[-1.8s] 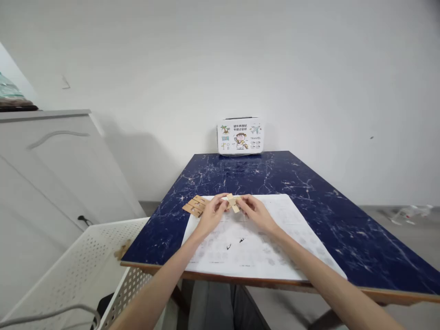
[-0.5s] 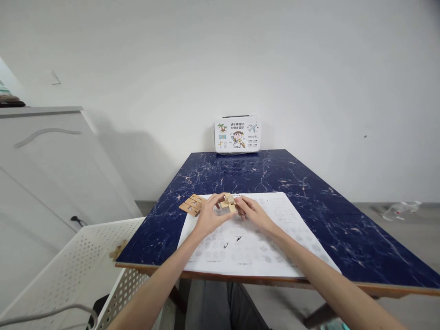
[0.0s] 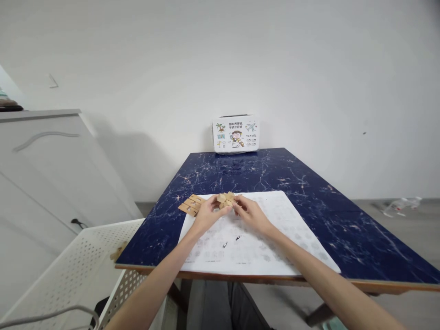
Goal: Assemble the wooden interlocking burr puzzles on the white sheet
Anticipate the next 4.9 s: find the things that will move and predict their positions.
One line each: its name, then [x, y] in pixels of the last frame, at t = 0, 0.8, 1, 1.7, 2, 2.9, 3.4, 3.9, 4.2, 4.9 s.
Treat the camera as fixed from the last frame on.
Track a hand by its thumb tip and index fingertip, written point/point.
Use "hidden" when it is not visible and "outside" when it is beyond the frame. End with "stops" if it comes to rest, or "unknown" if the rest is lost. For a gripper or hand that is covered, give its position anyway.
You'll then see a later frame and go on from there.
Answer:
left hand: [231, 207]/[228, 200] [230, 207]/[227, 201] [230, 206]/[228, 201] [231, 206]/[226, 196] [232, 207]/[227, 196] [235, 213]/[229, 207] [234, 213]/[225, 205] [228, 203]/[228, 203] [219, 198]/[217, 204] [229, 215]/[221, 201]
right hand: [232, 203]/[230, 206] [233, 205]/[230, 206] [233, 205]/[232, 203] [234, 202]/[232, 197] [233, 203]/[230, 197] [233, 202]/[228, 198] [237, 197]/[233, 192] [237, 197]/[233, 194] [234, 199]/[232, 198] [236, 207]/[233, 208]

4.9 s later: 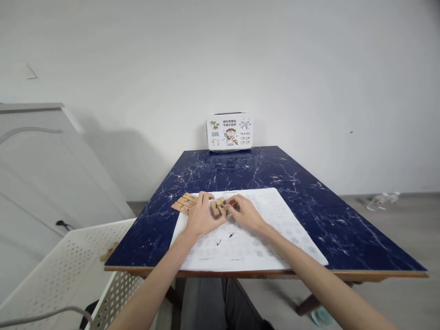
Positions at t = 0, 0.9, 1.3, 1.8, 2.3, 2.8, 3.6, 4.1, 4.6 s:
pale notched wooden burr puzzle: [218, 207] [189, 219] [177, 218] [176, 218] stops
brown slotted wooden cross puzzle: [184, 204] [184, 204] [184, 204] [184, 204] [196, 198] [203, 197] [224, 206] [221, 208] [220, 203]
left hand: [223, 213]/[215, 200] [198, 222]/[190, 207] [187, 217]/[174, 209] [190, 214]/[175, 200] [198, 205]/[185, 192] [207, 204]/[205, 195] [228, 216]/[223, 195] [218, 220]/[215, 200] [198, 215]/[207, 210]
right hand: [229, 206]/[227, 206] [229, 202]/[228, 208] [230, 204]/[228, 209] [229, 204]/[228, 209] [229, 203]/[227, 208] [229, 203]/[227, 208] [228, 208]/[225, 196] [227, 211]/[225, 196] [226, 200]/[231, 191]

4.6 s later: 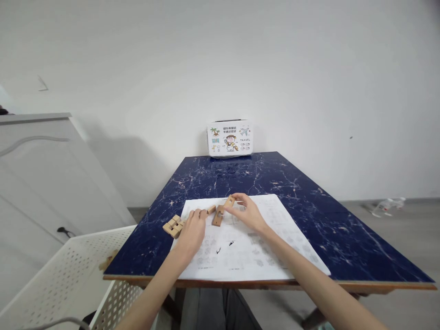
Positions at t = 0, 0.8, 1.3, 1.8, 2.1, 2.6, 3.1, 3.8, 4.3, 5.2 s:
brown slotted wooden cross puzzle: [219, 211] [221, 205] [220, 205] [220, 211] [219, 212] [220, 212] [220, 215] [223, 218] [223, 214] [206, 207]
left hand: [199, 221]/[208, 217] [211, 206]/[217, 206] [213, 207]/[219, 209] [211, 209]/[214, 211] [213, 210]/[217, 214] [213, 209]/[215, 211] [216, 212]/[217, 212] [218, 215]/[222, 212] [220, 215]/[222, 219] [206, 206]/[207, 210]
right hand: [227, 207]/[232, 197] [224, 217]/[225, 194] [224, 219]/[224, 195] [224, 225]/[220, 200] [225, 225]/[220, 201] [224, 227]/[222, 199] [219, 234]/[217, 203] [224, 234]/[217, 204] [223, 232]/[219, 201] [220, 229]/[218, 218]

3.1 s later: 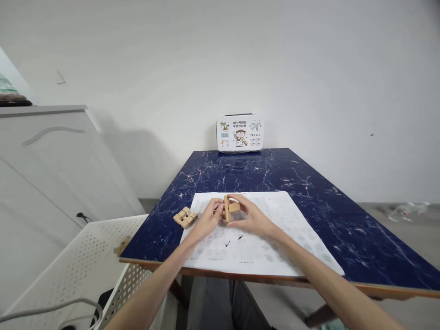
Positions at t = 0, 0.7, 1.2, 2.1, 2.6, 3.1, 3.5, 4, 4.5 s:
brown slotted wooden cross puzzle: [230, 208] [233, 210] [233, 207] [215, 199] [219, 199] [225, 201] [225, 201] [227, 203] [229, 204]
left hand: [225, 205]/[226, 205] [228, 207]/[231, 205] [230, 207]/[231, 212] [215, 198]/[216, 202] [217, 198]/[220, 202] [222, 200]/[224, 203] [225, 202]/[226, 202] [227, 205]/[228, 201] [220, 198]/[232, 195]
right hand: [228, 226]/[227, 196] [233, 226]/[226, 197] [232, 224]/[229, 194] [228, 221]/[227, 211] [244, 191]/[246, 191] [236, 203]/[236, 191] [235, 207]/[237, 191] [229, 217]/[231, 196] [227, 222]/[231, 197]

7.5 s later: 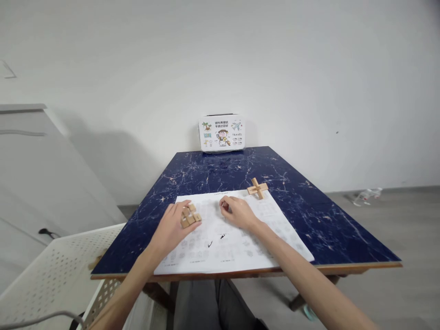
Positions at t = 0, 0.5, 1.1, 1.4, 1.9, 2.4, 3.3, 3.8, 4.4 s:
pale notched wooden burr puzzle: [190, 216] [212, 216] [209, 212] [208, 211] [209, 209] [209, 209] [208, 211] [213, 213] [212, 213]
left hand: [199, 223]/[192, 204] [220, 229]/[213, 204] [209, 219]/[205, 199] [210, 219]/[207, 198] [212, 218]/[207, 198] [213, 218]/[208, 198] [215, 223]/[211, 202] [212, 216]/[213, 205] [216, 219]/[212, 209]
right hand: [224, 210]/[220, 208] [221, 207]/[220, 205] [215, 224]/[214, 202] [220, 199]/[221, 202] [223, 195]/[221, 196] [217, 201]/[215, 208] [215, 205]/[216, 207] [215, 204]/[217, 208] [214, 205]/[219, 212]

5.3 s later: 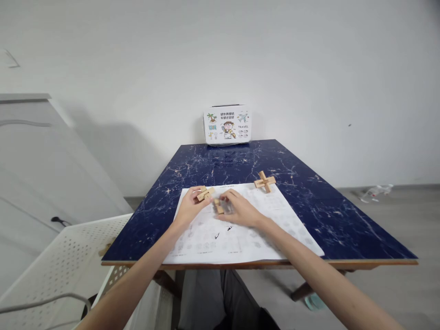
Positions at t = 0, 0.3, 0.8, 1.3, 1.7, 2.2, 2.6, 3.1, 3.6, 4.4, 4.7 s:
pale notched wooden burr puzzle: [204, 195] [210, 196] [212, 198] [214, 200] [209, 196] [210, 198] [214, 201] [216, 202] [214, 201] stops
left hand: [212, 198]/[205, 189] [216, 201]/[208, 190] [219, 204]/[212, 192] [221, 212]/[215, 196] [214, 199]/[208, 191] [216, 201]/[208, 190] [220, 209]/[214, 195] [212, 197]/[214, 192] stops
right hand: [217, 216]/[219, 203] [227, 207]/[224, 202] [224, 200]/[222, 193] [222, 201]/[221, 199] [223, 205]/[225, 197] [225, 200]/[223, 198] [223, 203]/[221, 199] stops

